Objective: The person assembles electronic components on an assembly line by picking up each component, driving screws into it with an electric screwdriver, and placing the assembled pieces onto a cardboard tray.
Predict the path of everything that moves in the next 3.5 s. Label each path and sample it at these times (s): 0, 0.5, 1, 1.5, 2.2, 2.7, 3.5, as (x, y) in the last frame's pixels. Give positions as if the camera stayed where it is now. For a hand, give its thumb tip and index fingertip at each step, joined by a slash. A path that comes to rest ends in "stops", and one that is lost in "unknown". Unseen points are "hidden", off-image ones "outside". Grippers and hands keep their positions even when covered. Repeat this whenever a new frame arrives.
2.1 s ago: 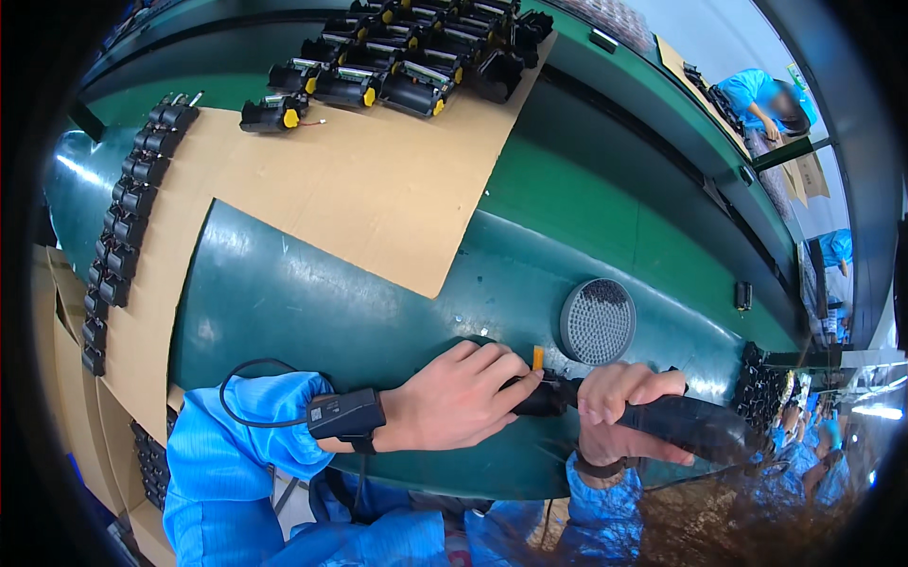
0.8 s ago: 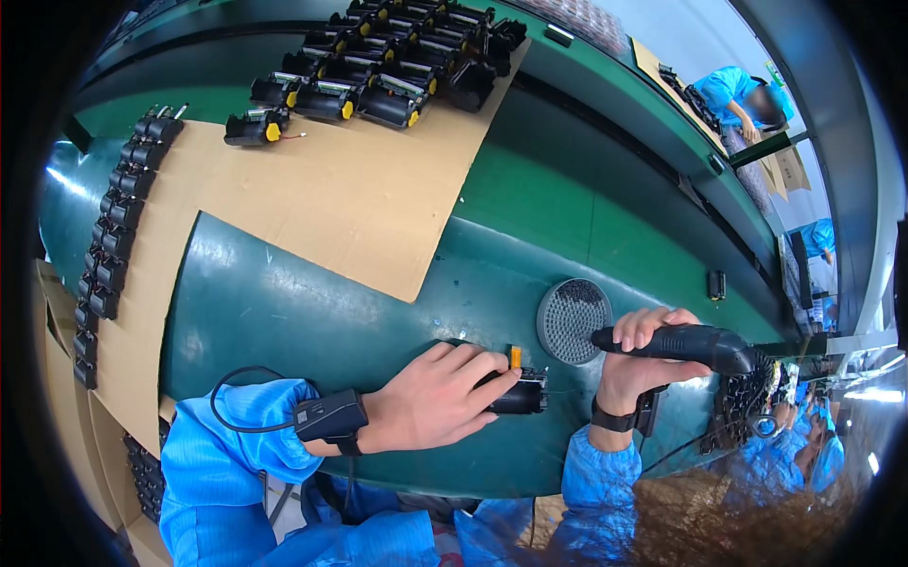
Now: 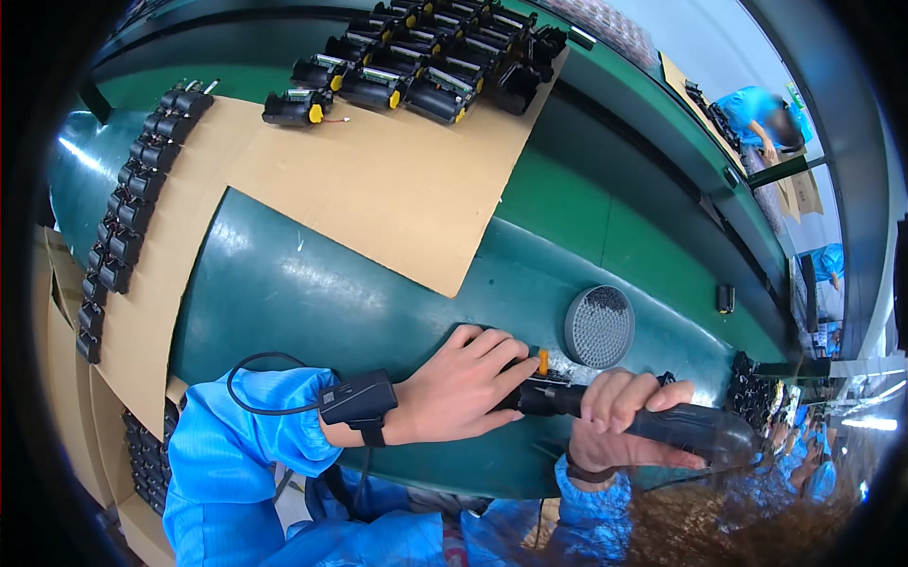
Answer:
black electric screwdriver: (655, 422) (645, 415) (644, 433) (640, 424) (688, 418) hidden hidden
black printer mechanism with yellow gear: (531, 395) (529, 394) (529, 395) (528, 394) (532, 397) (394, 362) (108, 322)
left hand: (513, 412)/(530, 360) (514, 413)/(531, 361) (513, 411)/(531, 361) (514, 413)/(531, 362) (505, 413)/(534, 368) (374, 387)/(420, 357) (127, 316)/(101, 294)
right hand: (703, 469)/(658, 400) (687, 462)/(635, 391) (660, 491)/(624, 403) (658, 482)/(610, 397) (721, 459)/(692, 392) (710, 494)/(692, 435) (714, 461)/(694, 403)

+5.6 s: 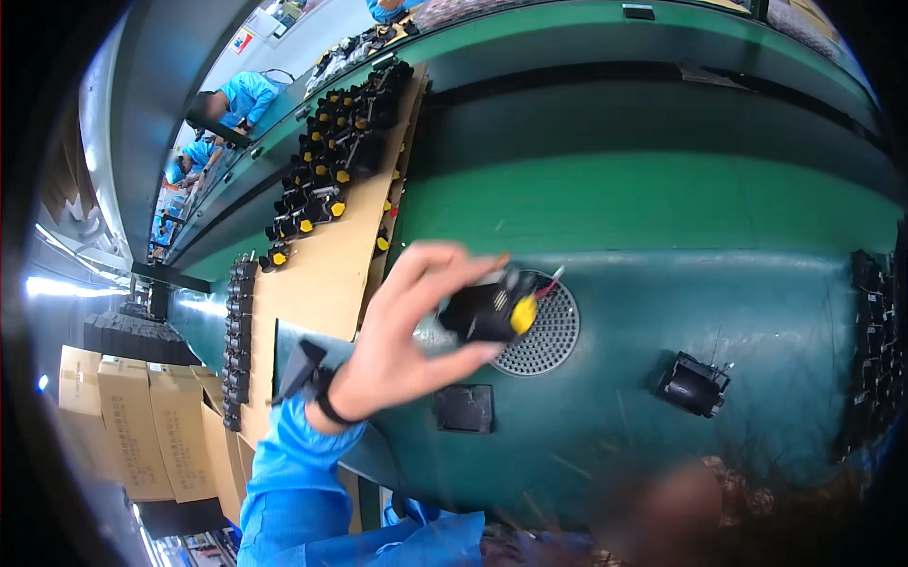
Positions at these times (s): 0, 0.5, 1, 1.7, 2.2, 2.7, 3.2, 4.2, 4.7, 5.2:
black electric screwdriver: hidden (670, 481) (631, 489) (572, 355) (563, 364) (530, 465) (514, 450) (565, 437) (651, 376) (649, 369)
black printer mechanism with yellow gear: (490, 310) (460, 414) (477, 406) (485, 407) stops
left hand: (489, 349)/(493, 259) (463, 436)/(470, 390) (471, 428)/(483, 379) (472, 432)/(479, 391) unknown
right hand: (679, 550)/(694, 519) (741, 499)/(708, 499) outside/(616, 429) (642, 467)/(553, 314) (609, 487)/(548, 323) outside/(515, 438) outside/(501, 415) (638, 551)/(554, 404) (726, 471)/(650, 323) (721, 457)/(648, 321)

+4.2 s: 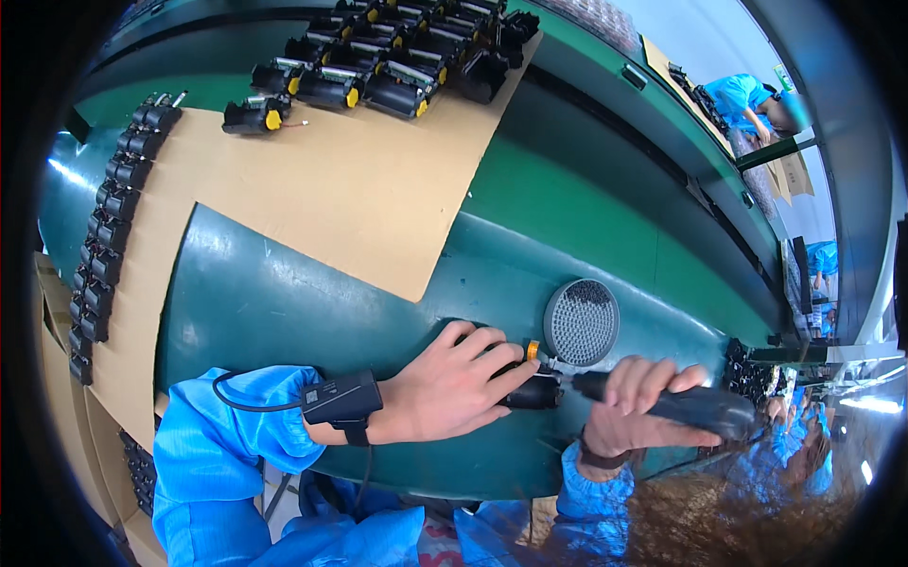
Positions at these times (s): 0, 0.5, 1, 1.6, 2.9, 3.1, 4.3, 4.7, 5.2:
black electric screwdriver: (667, 401) (690, 370) (687, 366) (691, 399) (631, 424) (642, 406) hidden hidden hidden
black printer mechanism with yellow gear: (526, 388) (526, 387) (527, 386) (529, 387) (522, 388) (520, 384) (146, 387) (102, 367) (94, 358)
left hand: (502, 410)/(531, 365) (499, 409)/(531, 362) (501, 409)/(529, 362) (504, 407)/(531, 351) (503, 407)/(525, 349) (501, 404)/(526, 348) (180, 400)/(112, 345) (116, 365)/(81, 342) (112, 330)/(92, 312)
right hand: (720, 445)/(680, 380) (732, 411)/(698, 343) (728, 406)/(691, 341) (744, 443)/(711, 375) (670, 479)/(616, 394) (687, 459)/(628, 381) (716, 427)/(686, 380) (715, 416)/(682, 367) (719, 428)/(686, 380)

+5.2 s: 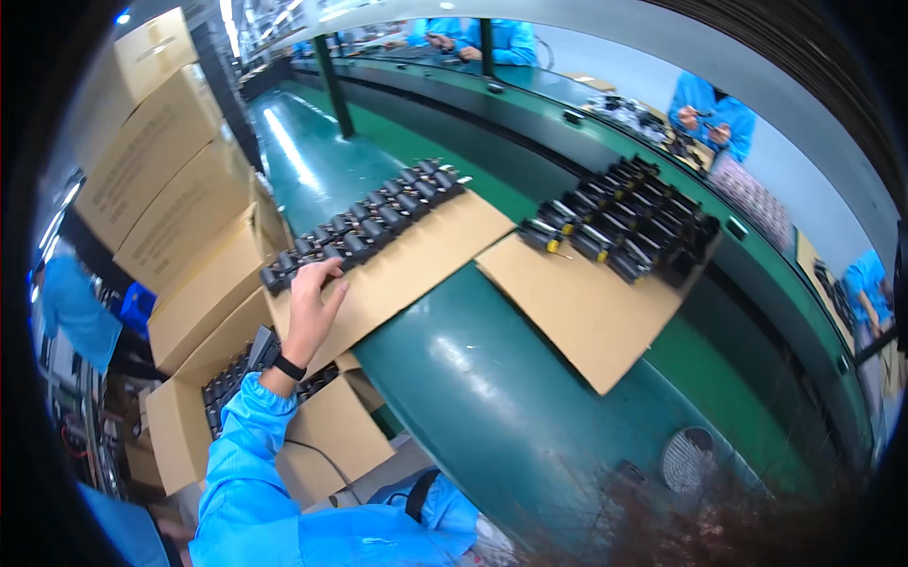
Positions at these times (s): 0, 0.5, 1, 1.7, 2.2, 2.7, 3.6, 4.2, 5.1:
black electric screwdriver: hidden (717, 531) (729, 543) (726, 540) (750, 509) (750, 505) (715, 521) (712, 517) (713, 513)
black printer mechanism with yellow gear: (590, 245) (587, 240) (589, 344) (630, 491) stops
left hand: (343, 285)/(338, 261) (578, 251)/(602, 231) (577, 364)/(600, 326) (611, 506)/(644, 481) (599, 498)/(642, 476) (593, 498)/(640, 478) (604, 497)/(633, 474) stops
right hand: outside/(743, 520) (749, 558)/(734, 516) outside/(736, 525) outside/(736, 523) (762, 550)/(753, 489) (766, 540)/(753, 486) outside/(722, 501) (728, 563)/(715, 500) (717, 559)/(704, 491)

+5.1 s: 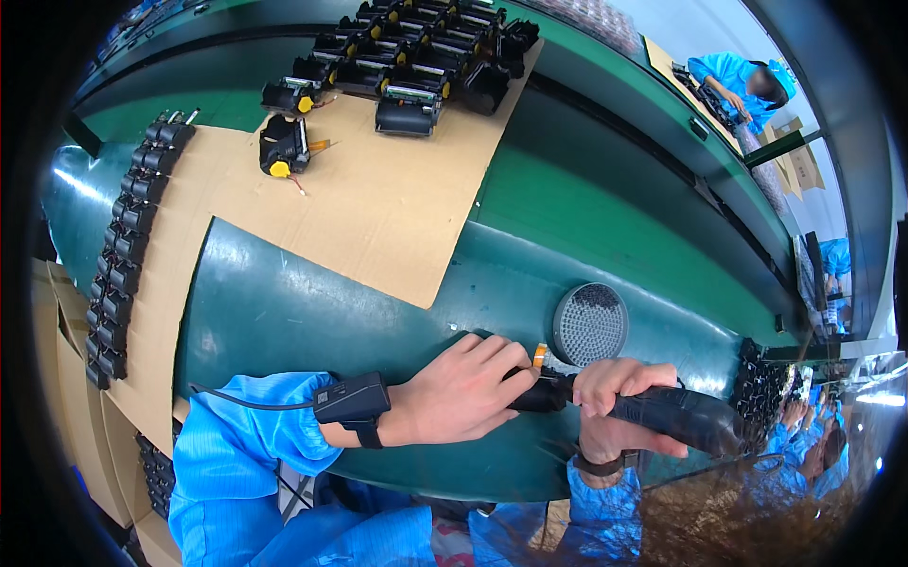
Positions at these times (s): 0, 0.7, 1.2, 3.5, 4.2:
black electric screwdriver: (658, 411) (699, 375) (698, 365) (638, 414) (634, 432)
right hand: (688, 467)/(634, 384) (741, 414)/(705, 347) (736, 403)/(699, 338) (689, 470)/(633, 387) (664, 493)/(616, 401)

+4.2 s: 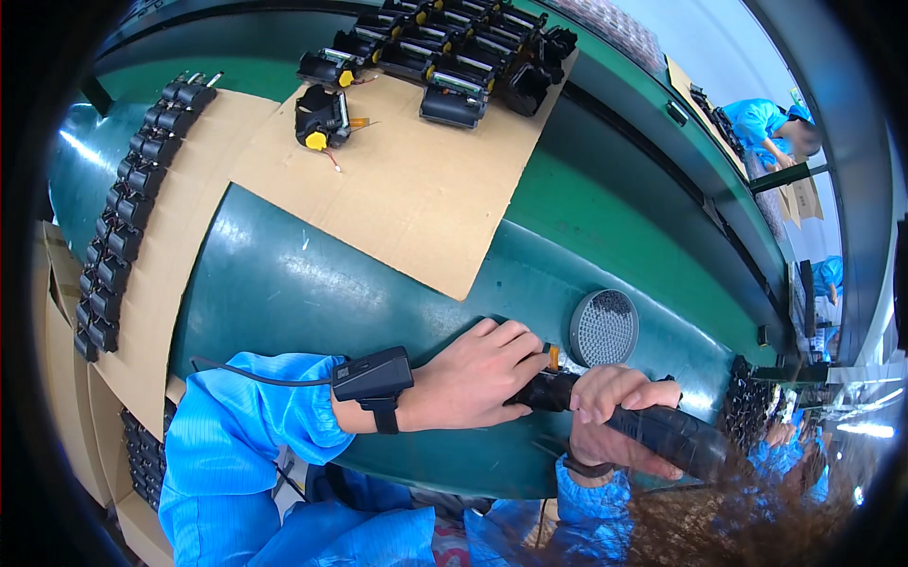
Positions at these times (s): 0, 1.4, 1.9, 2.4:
black electric screwdriver: (650, 428) (684, 409) (683, 406) (679, 400)
black printer mechanism with yellow gear: hidden (524, 397) (494, 430) (483, 428)
flat black square fixture: hidden (571, 404) (559, 421) (549, 416)
right hand: (676, 485)/(635, 399) (717, 438)/(684, 385) (714, 432)/(682, 380) (714, 424)/(681, 374)

